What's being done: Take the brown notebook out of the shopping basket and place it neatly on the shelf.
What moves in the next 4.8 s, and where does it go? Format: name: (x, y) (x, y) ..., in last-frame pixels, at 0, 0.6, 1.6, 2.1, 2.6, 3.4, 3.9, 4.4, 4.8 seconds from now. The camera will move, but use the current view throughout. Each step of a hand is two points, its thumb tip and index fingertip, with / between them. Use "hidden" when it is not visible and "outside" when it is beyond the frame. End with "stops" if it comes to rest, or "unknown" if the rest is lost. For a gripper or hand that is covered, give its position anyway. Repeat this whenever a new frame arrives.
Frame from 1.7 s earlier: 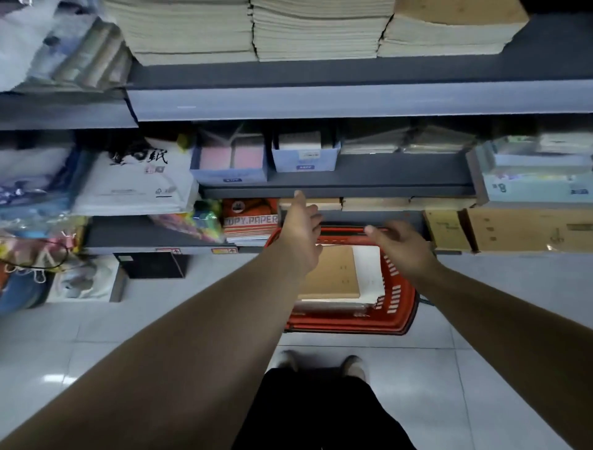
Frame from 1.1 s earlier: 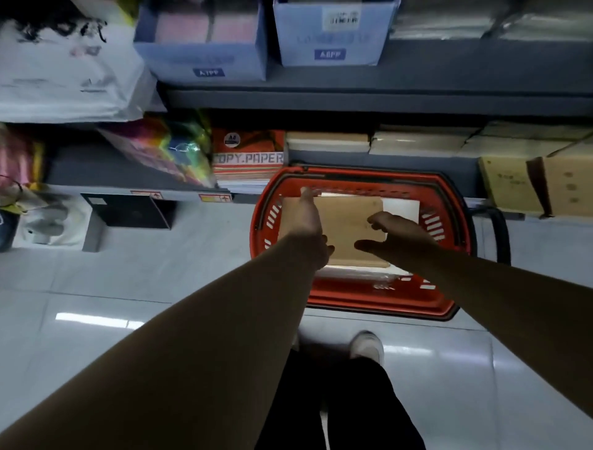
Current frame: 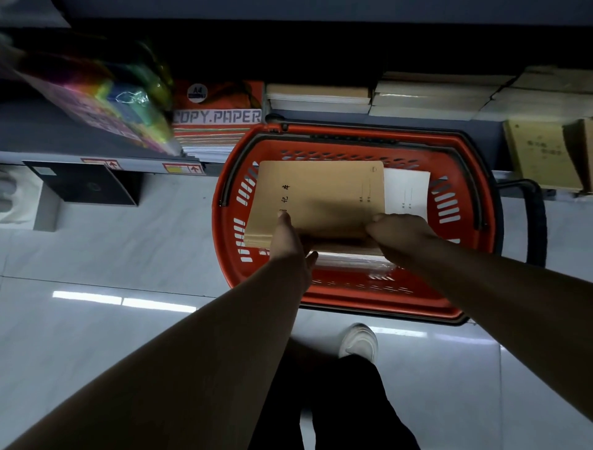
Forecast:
brown kraft notebook: (317, 199) (317, 191) (422, 191) hidden hidden hidden hidden hidden hidden
left hand: (293, 214)/(303, 228) (335, 206)/(338, 209) (308, 171)/(310, 175) outside/(371, 9) unknown
right hand: (386, 221)/(373, 214) (372, 242)/(366, 227) (485, 195)/(467, 210) unknown

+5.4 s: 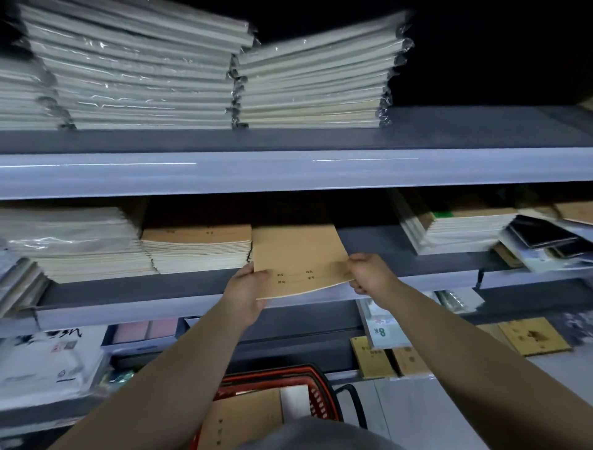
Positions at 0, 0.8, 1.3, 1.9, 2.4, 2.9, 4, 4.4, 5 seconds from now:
brown kraft notebook: (296, 247) (292, 229) (291, 228) (292, 217) stops
left hand: (271, 273)/(271, 260) (266, 252)/(278, 256) (265, 249)/(280, 260) (218, 240)/(259, 253) (205, 278)/(251, 287) (200, 368)/(246, 364) unknown
right hand: (353, 269)/(344, 269) (332, 244)/(327, 235) (332, 242)/(329, 242) (354, 236)/(334, 249) (352, 272)/(328, 283) (378, 348)/(348, 355) (294, 424)/(284, 444) (281, 424)/(275, 437) (251, 439)/(257, 436)

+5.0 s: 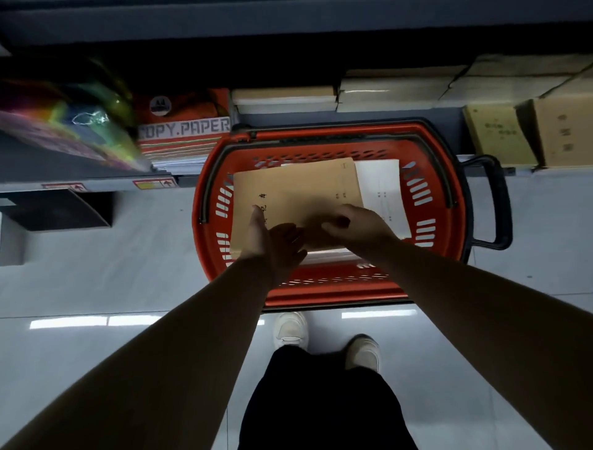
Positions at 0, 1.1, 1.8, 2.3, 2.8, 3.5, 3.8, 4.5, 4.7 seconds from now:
brown kraft notebook: (296, 204) (303, 203) (345, 206) (442, 152) hidden hidden hidden hidden hidden
left hand: (257, 205)/(300, 228) (310, 221)/(313, 214) (324, 219)/(324, 205) (402, 157)/(389, 134) unknown
right hand: (319, 220)/(325, 219) (344, 231)/(340, 225) (436, 208)/(426, 207) outside/(576, 170) unknown

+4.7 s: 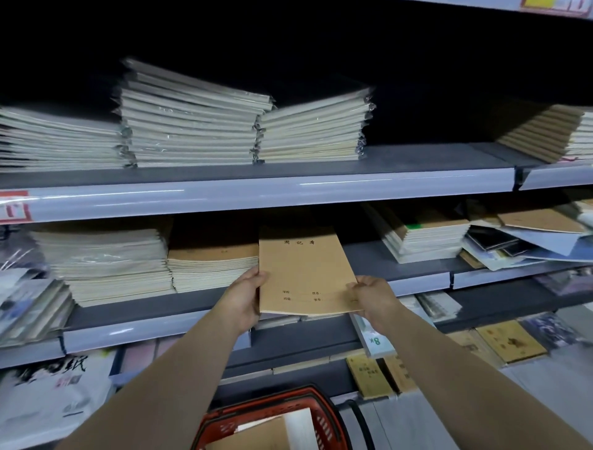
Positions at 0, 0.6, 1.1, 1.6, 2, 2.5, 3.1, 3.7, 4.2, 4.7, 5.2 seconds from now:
brown kraft notebook: (304, 270) (300, 263) (297, 248) (293, 246) (293, 248) (293, 241) stops
left hand: (266, 274)/(276, 265) (284, 292)/(284, 292) (285, 273)/(287, 272) (269, 267)/(281, 271) (266, 273)/(280, 275) (260, 258)/(277, 266) (238, 301)/(263, 313) (249, 389)/(272, 401) (259, 441)/outside outside outside
right hand: (350, 286)/(345, 281) (340, 277)/(336, 270) (329, 264)/(329, 265) (317, 262)/(324, 268) (316, 263)/(329, 263) (330, 250)/(336, 264) (334, 291)/(328, 314) (348, 372)/(341, 395) (338, 431)/(336, 449) outside outside

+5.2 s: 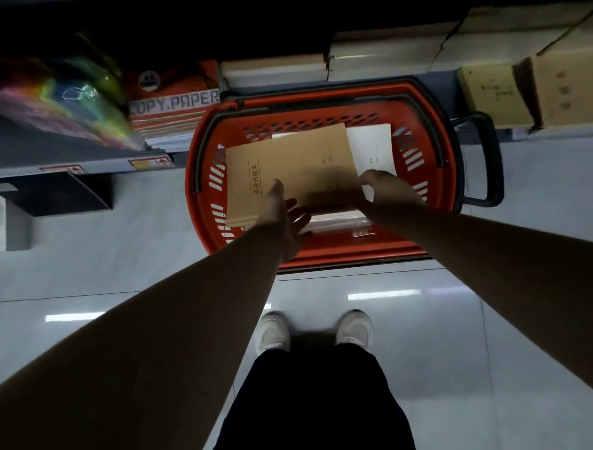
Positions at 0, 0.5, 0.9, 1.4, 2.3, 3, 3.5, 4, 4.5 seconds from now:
brown kraft notebook: (292, 174) (290, 171) (279, 181) (304, 171) hidden hidden hidden hidden hidden
left hand: (283, 178)/(304, 197) (273, 193)/(300, 208) (299, 168)/(310, 175) (276, 190)/(278, 180) outside unknown
right hand: (348, 185)/(352, 184) (341, 186)/(337, 175) (330, 196)/(330, 189) (389, 142)/(393, 142) unknown

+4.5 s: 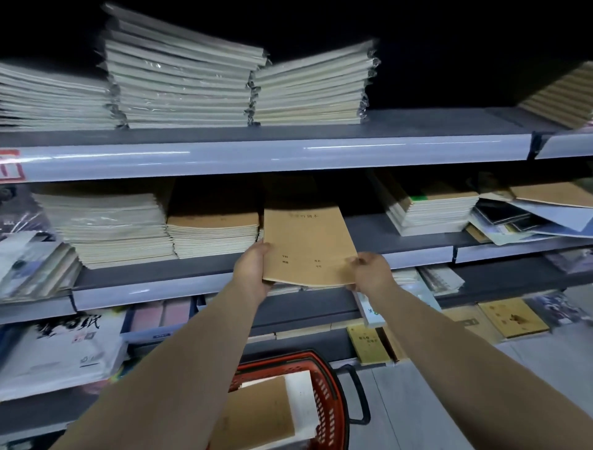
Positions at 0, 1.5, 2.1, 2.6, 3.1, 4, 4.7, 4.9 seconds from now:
brown kraft notebook: (307, 242) (294, 215) (293, 215) (293, 211) (293, 211) (293, 211) hidden hidden
left hand: (268, 249)/(273, 241) (275, 228)/(279, 238) (269, 224)/(280, 239) (268, 237)/(275, 241) (239, 245)/(267, 256) (224, 388)/(256, 388) (194, 424)/(221, 430) (196, 413)/(217, 421)
right hand: (352, 263)/(347, 262) (305, 235)/(327, 217) (303, 234)/(326, 227) (314, 236)/(331, 235) (318, 247)/(313, 260) (351, 364)/(334, 374) (307, 414)/(299, 430) (288, 414)/(282, 434)

